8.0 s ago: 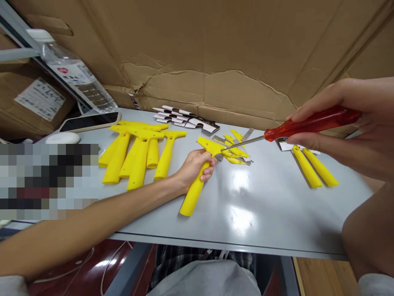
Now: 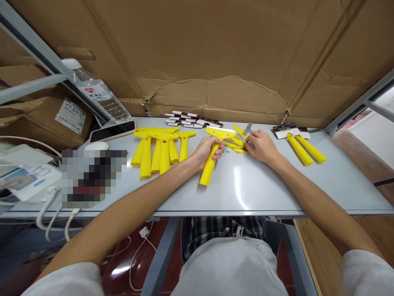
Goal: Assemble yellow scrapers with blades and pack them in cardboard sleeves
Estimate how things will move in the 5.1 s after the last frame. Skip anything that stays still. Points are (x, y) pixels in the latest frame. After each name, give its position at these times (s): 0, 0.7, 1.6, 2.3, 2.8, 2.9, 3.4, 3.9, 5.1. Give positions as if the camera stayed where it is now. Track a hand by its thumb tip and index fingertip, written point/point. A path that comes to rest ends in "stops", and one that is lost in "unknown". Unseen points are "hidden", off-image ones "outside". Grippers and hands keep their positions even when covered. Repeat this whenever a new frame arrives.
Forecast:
yellow scraper with blade: (212, 157) (213, 158) (231, 160) (232, 159) (214, 152) (207, 151) (217, 157) (225, 161) (228, 167)
left hand: (221, 143)/(218, 142) (223, 146)/(221, 144) (233, 145)/(225, 136) (224, 135)/(224, 139) (214, 129)/(210, 130) (211, 129)/(206, 128) (216, 138)/(212, 135) (222, 140)/(220, 139) (237, 150)/(233, 145)
right hand: (247, 143)/(247, 142) (248, 148)/(247, 147) (230, 160)/(230, 154) (231, 158)/(231, 157) (240, 160)/(236, 160) (241, 160)/(236, 159) (246, 148)/(238, 145) (244, 146)/(240, 146) (241, 145)/(241, 146)

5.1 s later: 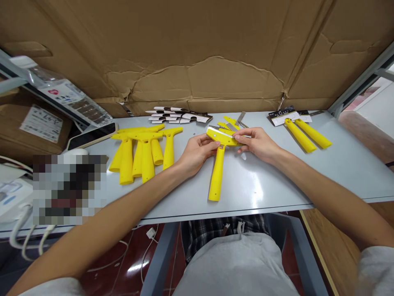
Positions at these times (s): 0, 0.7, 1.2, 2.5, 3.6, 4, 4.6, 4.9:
yellow scraper with blade: (219, 163) (217, 165) (217, 165) (216, 164) (217, 164) (217, 163) (214, 160) (210, 154)
left hand: (225, 143)/(223, 138) (224, 145)/(221, 140) (225, 146)/(223, 142) (222, 143)/(220, 139) (223, 143)/(220, 138) (222, 143)/(220, 138) (224, 146)/(220, 134) (223, 150)/(213, 128)
right hand: (231, 137)/(233, 138) (228, 142)/(230, 142) (229, 143)/(228, 144) (238, 141)/(229, 142) (238, 142)/(230, 144) (238, 141)/(228, 140) (233, 141)/(234, 133) (238, 134)/(238, 129)

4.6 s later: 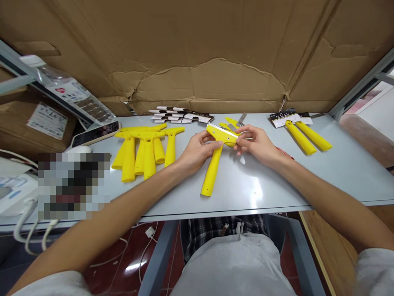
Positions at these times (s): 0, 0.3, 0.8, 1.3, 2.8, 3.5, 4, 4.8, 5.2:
yellow scraper with blade: (214, 160) (210, 154) (207, 147) (202, 144) (207, 157) (217, 157) (214, 159) stops
left hand: (225, 146)/(221, 134) (224, 150)/(215, 129) (218, 143)/(206, 128) (211, 137)/(219, 126) (222, 143)/(226, 130) (227, 145)/(226, 135) (229, 149)/(227, 140) stops
right hand: (233, 141)/(235, 134) (239, 135)/(239, 129) (254, 139)/(248, 139) (254, 141)/(247, 142) (248, 140)/(245, 140) (236, 144)/(241, 144) (234, 148)/(240, 146) (239, 140)/(240, 140) (242, 137)/(241, 137)

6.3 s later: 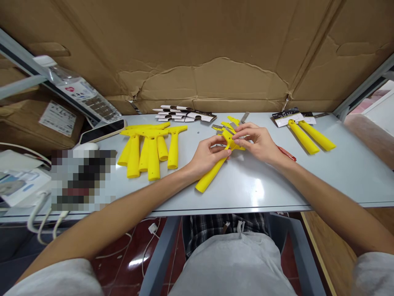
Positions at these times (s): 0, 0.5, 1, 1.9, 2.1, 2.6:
right hand: (233, 141)/(231, 138) (231, 141)/(229, 139) (230, 142)/(232, 141) (231, 141)/(232, 142) (230, 142)/(234, 141) (239, 139)/(239, 140)

